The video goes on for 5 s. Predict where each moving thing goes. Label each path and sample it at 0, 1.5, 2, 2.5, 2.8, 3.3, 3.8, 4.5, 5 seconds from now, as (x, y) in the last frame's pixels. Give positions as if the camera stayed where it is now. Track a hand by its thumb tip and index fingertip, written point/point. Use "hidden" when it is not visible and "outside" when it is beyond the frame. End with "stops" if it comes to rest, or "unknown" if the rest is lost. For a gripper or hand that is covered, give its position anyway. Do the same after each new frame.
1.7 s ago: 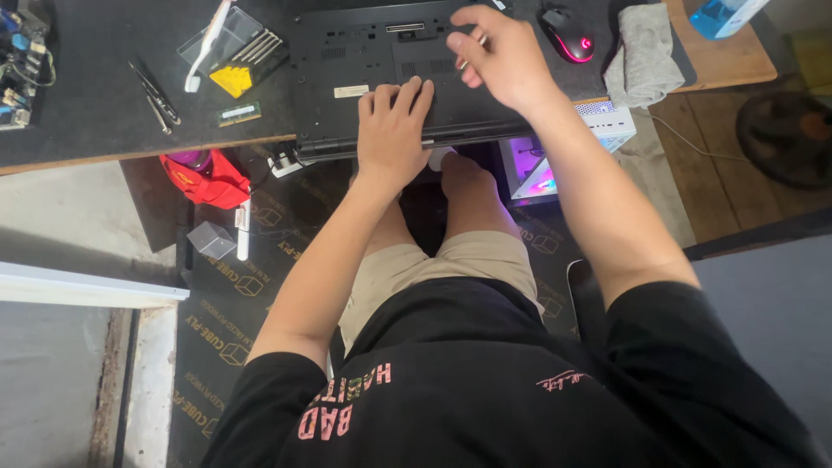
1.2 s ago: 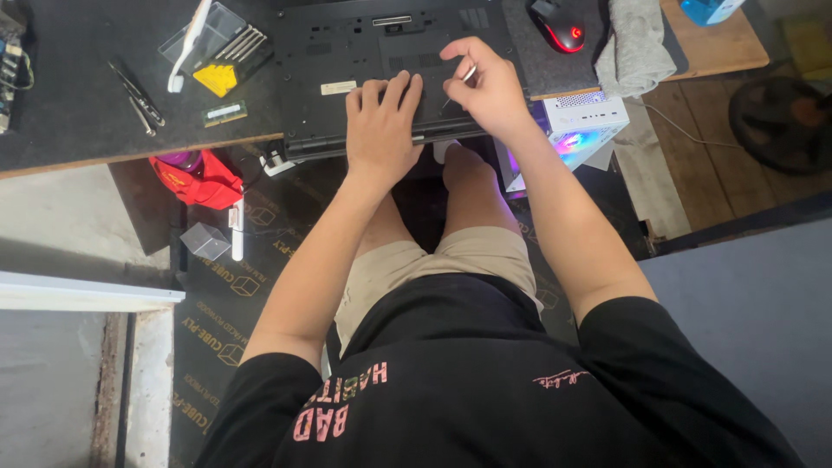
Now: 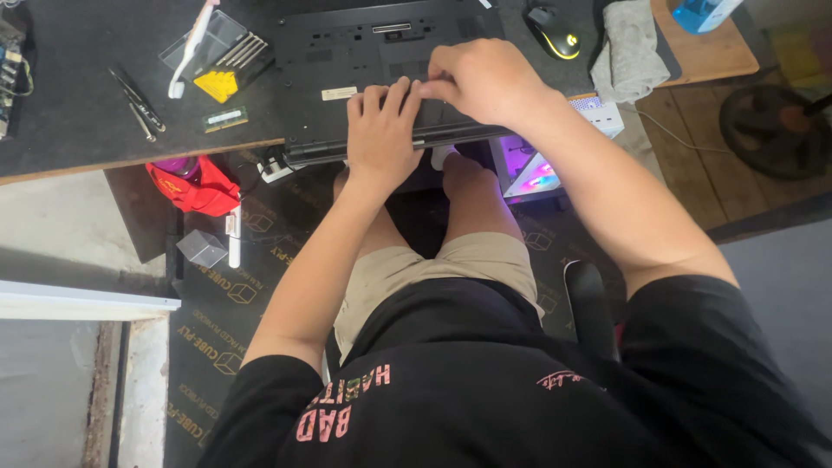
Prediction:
small silver screwdriver: hidden (511, 51) (499, 57) (498, 43) (549, 45) (522, 57) (525, 72) stops
black laptop cover panel: (442, 109) (442, 109) (442, 109) (460, 85) (458, 49) (411, 57) (382, 75) (340, 90) (340, 90)
left hand: (410, 130)/(417, 86) (412, 138)/(418, 86) (415, 143)/(418, 85) (458, 116)/(430, 62) (448, 88)/(433, 39) (399, 95)/(377, 45) (385, 109)/(353, 67) (195, 85)/(174, 77) (305, 209)/(288, 197)
right hand: (423, 88)/(441, 79) (515, 32)/(521, 26) (498, 38)/(501, 37) (507, 22)/(506, 25) (562, 18)/(569, 17) (522, 60)/(524, 58) (546, 108)/(550, 94) (456, 252)/(454, 248) (597, 56)/(633, 15)

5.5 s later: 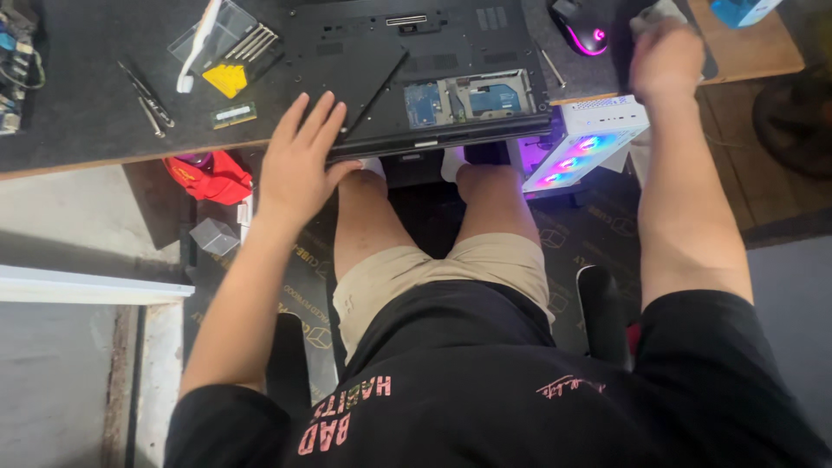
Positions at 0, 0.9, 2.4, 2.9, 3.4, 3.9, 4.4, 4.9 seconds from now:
black laptop cover panel: (356, 81) (376, 66) (445, 190) (430, 189) (437, 207) (427, 190) (404, 100) (347, 62)
grey cloth: (657, 18) (600, 164) (505, 169) (452, 227) (461, 185) (457, 194) (439, 93) hidden
left hand: (360, 162)/(341, 107) (385, 129)/(343, 63) (443, 237)/(433, 228) (421, 236)/(413, 221) (426, 249)/(422, 235) (428, 239)/(419, 225) (389, 150)/(384, 151) (329, 100)/(326, 107)
right hand: (639, 23)/(647, 37) (621, 114)/(586, 85) (543, 111)/(507, 110) (442, 185)/(436, 188) (480, 140)/(462, 146) (435, 202)/(434, 189) (418, 99)/(417, 101) unknown

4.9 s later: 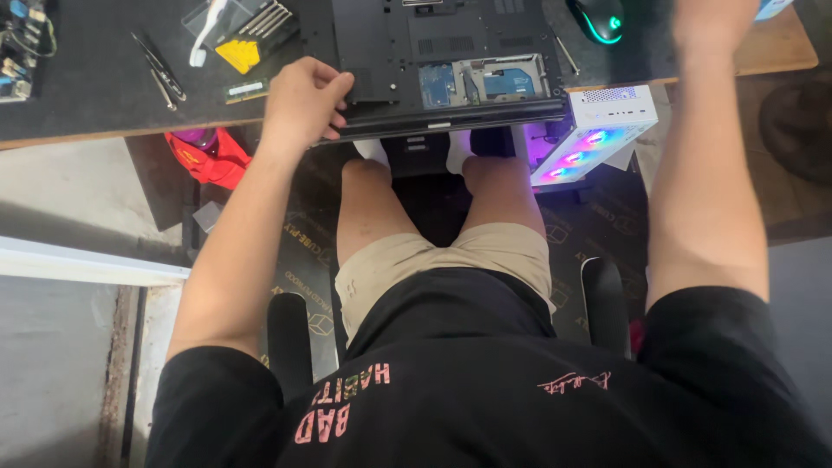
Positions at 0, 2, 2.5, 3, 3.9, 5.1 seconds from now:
blue spray bottle: (774, 8) hidden hidden (751, 80) (437, 170) hidden
left hand: (345, 78)/(341, 86) (295, 228)/(300, 227) (302, 221)/(304, 220) (327, 127)/(319, 117) (392, 130)/(340, 70) (158, 63)/(149, 62)

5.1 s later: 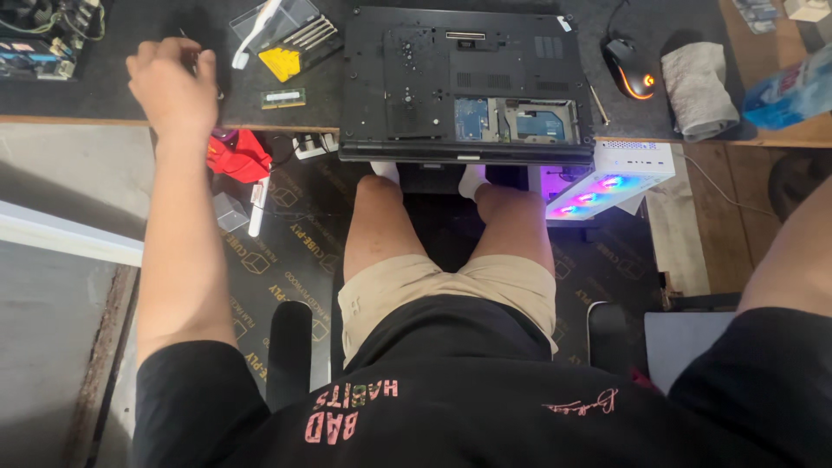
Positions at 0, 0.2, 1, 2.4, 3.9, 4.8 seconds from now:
black laptop cover panel: (415, 83) (415, 83) (415, 83) (426, 73) (419, 96) (436, 110)
white toothbrush: (259, 26) (259, 26) (491, 131) (496, 191) (500, 115) (500, 120)
left hand: (209, 54)/(200, 51) (246, 49)/(226, 46) (447, 118)/(447, 120) (415, 109)/(405, 11) (392, 122)/(363, 32) (427, 136)/(383, 68)

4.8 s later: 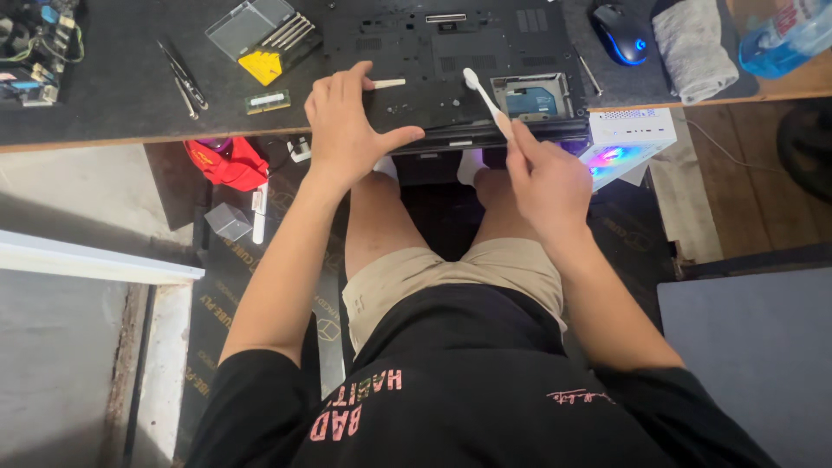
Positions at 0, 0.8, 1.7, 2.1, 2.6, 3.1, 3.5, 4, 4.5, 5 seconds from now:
black laptop cover panel: (426, 104) (427, 99) (429, 101) (427, 103) (431, 104) (427, 106) (443, 104) stops
white toothbrush: (493, 108) (489, 132) (497, 120) (497, 109) (401, 129) (390, 130) (414, 118) (428, 101) (415, 116) (457, 114)
left hand: (420, 130)/(369, 66) (422, 133)/(368, 69) (419, 125)/(367, 70) (412, 126)/(366, 71) (396, 134)/(366, 73) (400, 137)/(364, 71) (391, 131)/(365, 75) (398, 129)/(367, 67) stops
right hand: (506, 148)/(497, 128) (512, 176)/(506, 152) (521, 163)/(516, 140) (512, 151)/(506, 128) (436, 158)/(431, 139) (427, 156)/(422, 137) (443, 141)/(432, 133) (449, 139)/(435, 113) (448, 153)/(434, 126) (474, 158)/(459, 125)

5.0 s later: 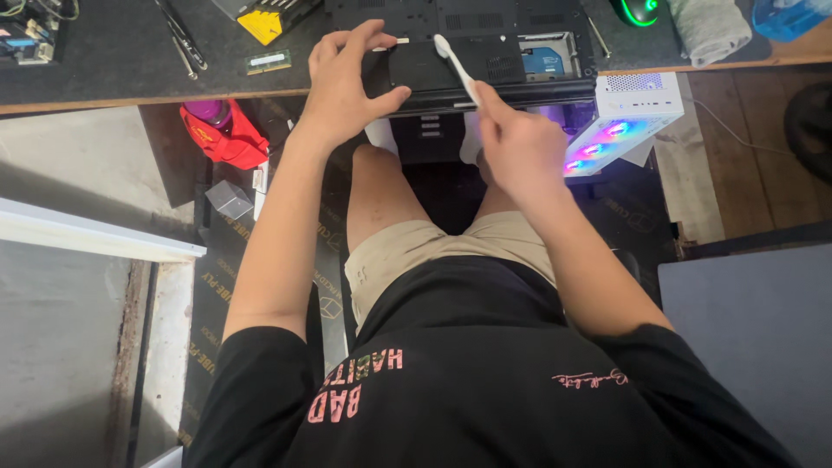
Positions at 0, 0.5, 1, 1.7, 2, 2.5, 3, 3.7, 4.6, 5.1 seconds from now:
white toothbrush: (463, 75) (433, 106) (427, 103) (477, 64) (413, 73) (411, 85) (508, 64) (516, 70) (526, 77) (503, 96)
left hand: (403, 92)/(384, 29) (404, 88)/(395, 30) (413, 88)/(404, 43) (411, 92)/(389, 28) (409, 92)/(377, 20) (412, 93)/(376, 13) (412, 90)/(378, 13) (411, 90)/(381, 20) stops
right hand: (479, 121)/(465, 87) (470, 154)/(455, 112) (459, 153)/(446, 115) (488, 106)/(477, 73) (442, 103)/(429, 79) (448, 115)/(434, 82) (522, 104)/(516, 75) (536, 110)/(528, 77) (542, 124)/(536, 92) (526, 143)/(517, 109)

